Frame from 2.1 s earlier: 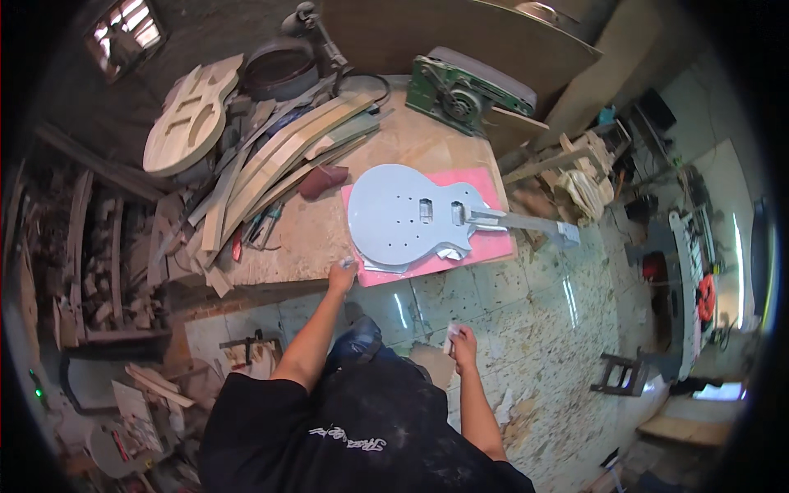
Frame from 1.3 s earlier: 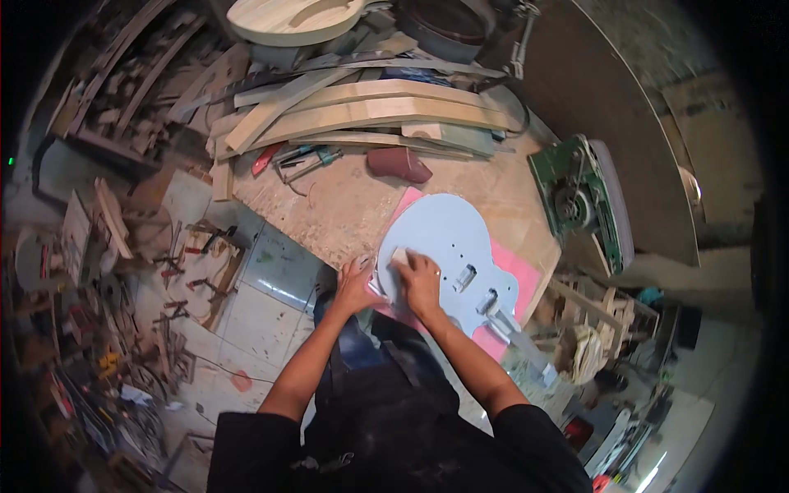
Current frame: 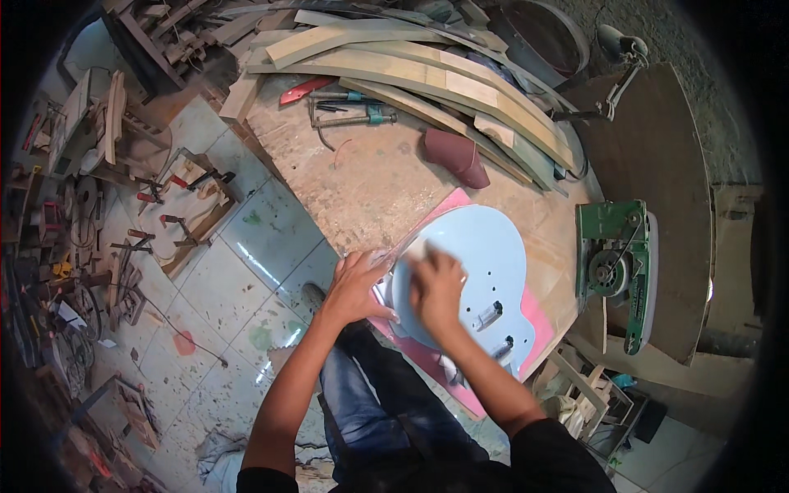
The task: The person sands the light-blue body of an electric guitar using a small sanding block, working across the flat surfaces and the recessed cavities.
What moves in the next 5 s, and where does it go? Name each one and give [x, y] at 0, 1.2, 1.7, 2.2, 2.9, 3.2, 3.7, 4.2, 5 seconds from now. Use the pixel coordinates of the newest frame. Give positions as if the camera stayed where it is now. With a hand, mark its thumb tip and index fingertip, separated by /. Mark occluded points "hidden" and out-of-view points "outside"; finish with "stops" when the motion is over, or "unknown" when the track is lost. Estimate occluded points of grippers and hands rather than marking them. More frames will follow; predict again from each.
small sanding block: [418, 250] [437, 225] [407, 244] [408, 239] [426, 213] [435, 209] [453, 224] [420, 249] [454, 222]
right hand: [424, 272]/[419, 251] [441, 258]/[429, 242] [433, 257]/[418, 251] [433, 251]/[422, 243] [431, 248]/[418, 237] [443, 238]/[436, 225] [453, 247]/[450, 224] [425, 268]/[419, 247] [440, 251]/[440, 230]

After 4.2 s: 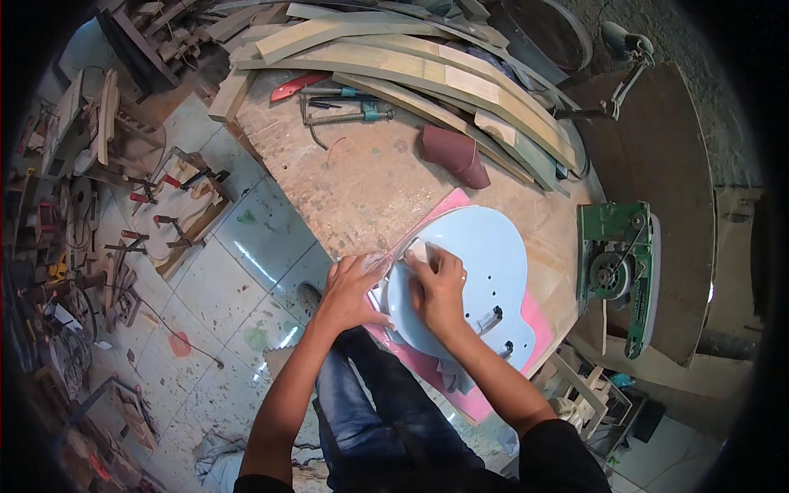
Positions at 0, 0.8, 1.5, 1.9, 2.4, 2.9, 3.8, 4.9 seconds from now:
small sanding block: [418, 253] [454, 225] [436, 245] [433, 246] [453, 235] [462, 229] [444, 239] [455, 250]
left hand: [388, 325]/[389, 261] [390, 325]/[391, 261] [389, 325]/[387, 263] [387, 326]/[385, 265] [385, 326]/[383, 267] [386, 328]/[383, 267] [385, 327]/[382, 268] [400, 281]/[388, 264]
right hand: [423, 273]/[416, 251] [438, 255]/[438, 233] [438, 269]/[437, 242] [435, 271]/[433, 245] [442, 264]/[443, 236] [447, 260]/[446, 237] [440, 264]/[439, 239] [451, 268]/[453, 252]

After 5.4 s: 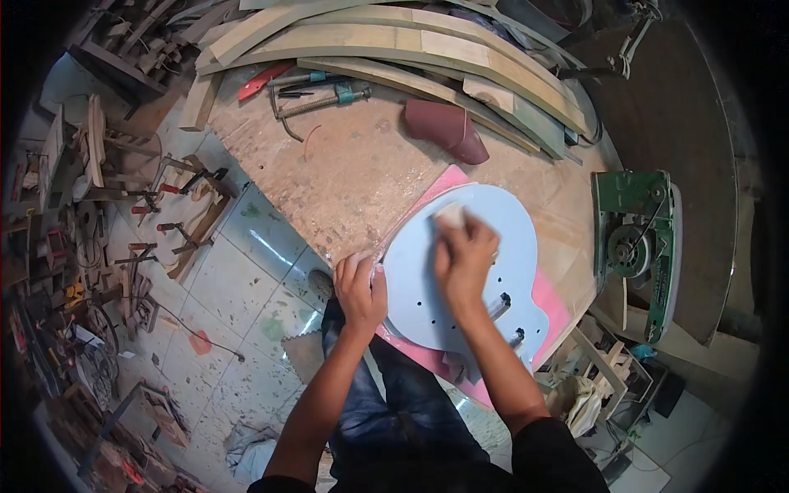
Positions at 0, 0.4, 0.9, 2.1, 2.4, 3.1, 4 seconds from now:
small sanding block: [449, 218] [440, 221] [439, 226] [434, 225] [441, 221] [415, 242] [504, 354]
left hand: [382, 268]/[374, 256] [380, 270]/[374, 256] [378, 271]/[374, 255] [378, 273]/[373, 254] [379, 273]/[374, 253] [377, 273]/[372, 254] [413, 276]/[403, 238]
right hand: [441, 242]/[440, 222] [443, 246]/[438, 228] [442, 249]/[439, 227] [437, 249]/[434, 229] [434, 251]/[433, 231] [426, 262]/[424, 245] [499, 364]/[504, 355]

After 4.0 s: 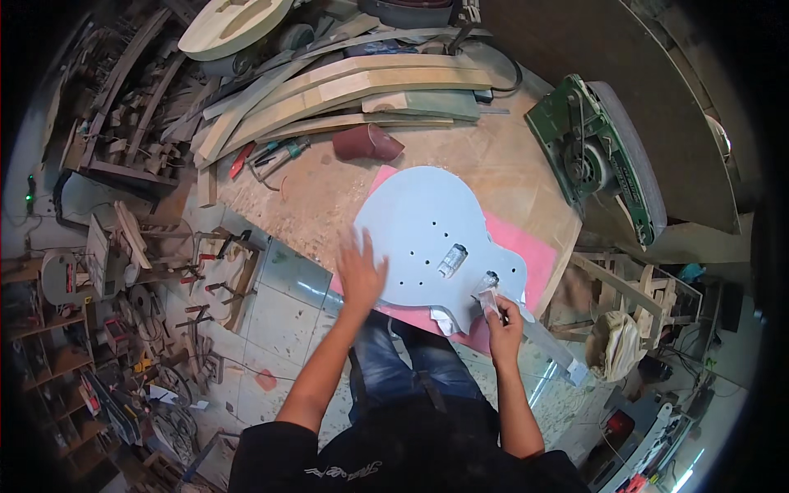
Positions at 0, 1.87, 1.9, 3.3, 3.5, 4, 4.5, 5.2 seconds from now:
small sanding block: [488, 301] [371, 262] [377, 271] [376, 252] [373, 247] [400, 272] [415, 258] [428, 243]
left hand: [387, 258]/[367, 232] [357, 246]/[336, 226] [357, 246]/[336, 226] [378, 284]/[363, 263] [384, 290]/[358, 263] [387, 295]/[357, 256] [393, 299]/[381, 233] [387, 301]/[376, 231]
right hand: [486, 310]/[489, 302] [384, 281]/[369, 272] [388, 289]/[374, 280] [390, 270]/[374, 262] [387, 268]/[370, 258] [409, 284]/[397, 273] [424, 268]/[421, 254] [426, 259]/[426, 244]

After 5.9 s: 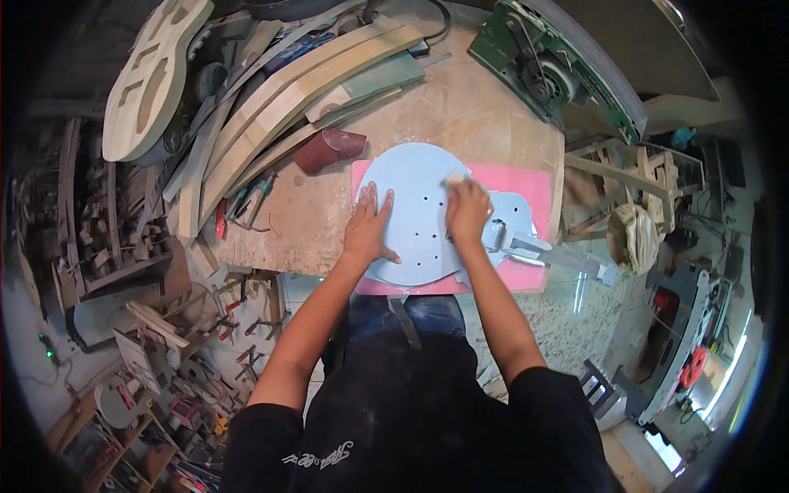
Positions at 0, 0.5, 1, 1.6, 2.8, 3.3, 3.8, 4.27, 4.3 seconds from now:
small sanding block: [455, 181] [424, 209] [384, 258] [401, 221] [401, 236] [418, 213] [431, 207] [417, 230] [410, 242]
left hand: [391, 264]/[386, 193] [361, 254]/[385, 194] [349, 228]/[378, 192] [350, 223]/[379, 193] [360, 245]/[376, 190] [359, 245]/[379, 190] [359, 254]/[377, 189] stops
right hand: [444, 205]/[445, 194] [413, 237]/[413, 224] [384, 265]/[382, 254] [390, 243]/[388, 233] [396, 251]/[396, 238] [410, 236]/[411, 225] [420, 228]/[421, 219] [413, 250]/[409, 239] [408, 261]/[404, 251]

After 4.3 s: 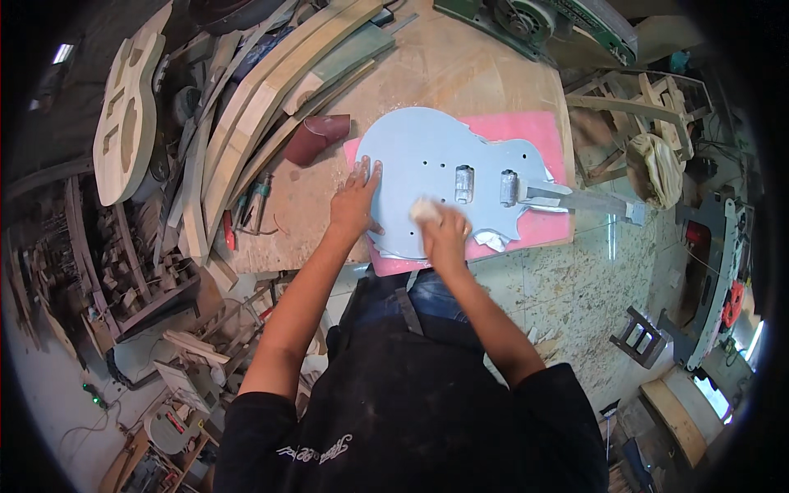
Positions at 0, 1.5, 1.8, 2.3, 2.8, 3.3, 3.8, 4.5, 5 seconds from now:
small sanding block: [424, 211] [489, 161] [476, 190] [474, 164] [529, 222] [565, 230] [571, 235] [573, 233] [575, 254]
right hand: [426, 231]/[420, 222] [481, 184]/[484, 179] [472, 203]/[474, 198] [473, 187]/[473, 181] [527, 245]/[528, 235] [561, 239]/[565, 231] [567, 244]/[571, 239] [570, 240]/[574, 236] [570, 263]/[577, 259]

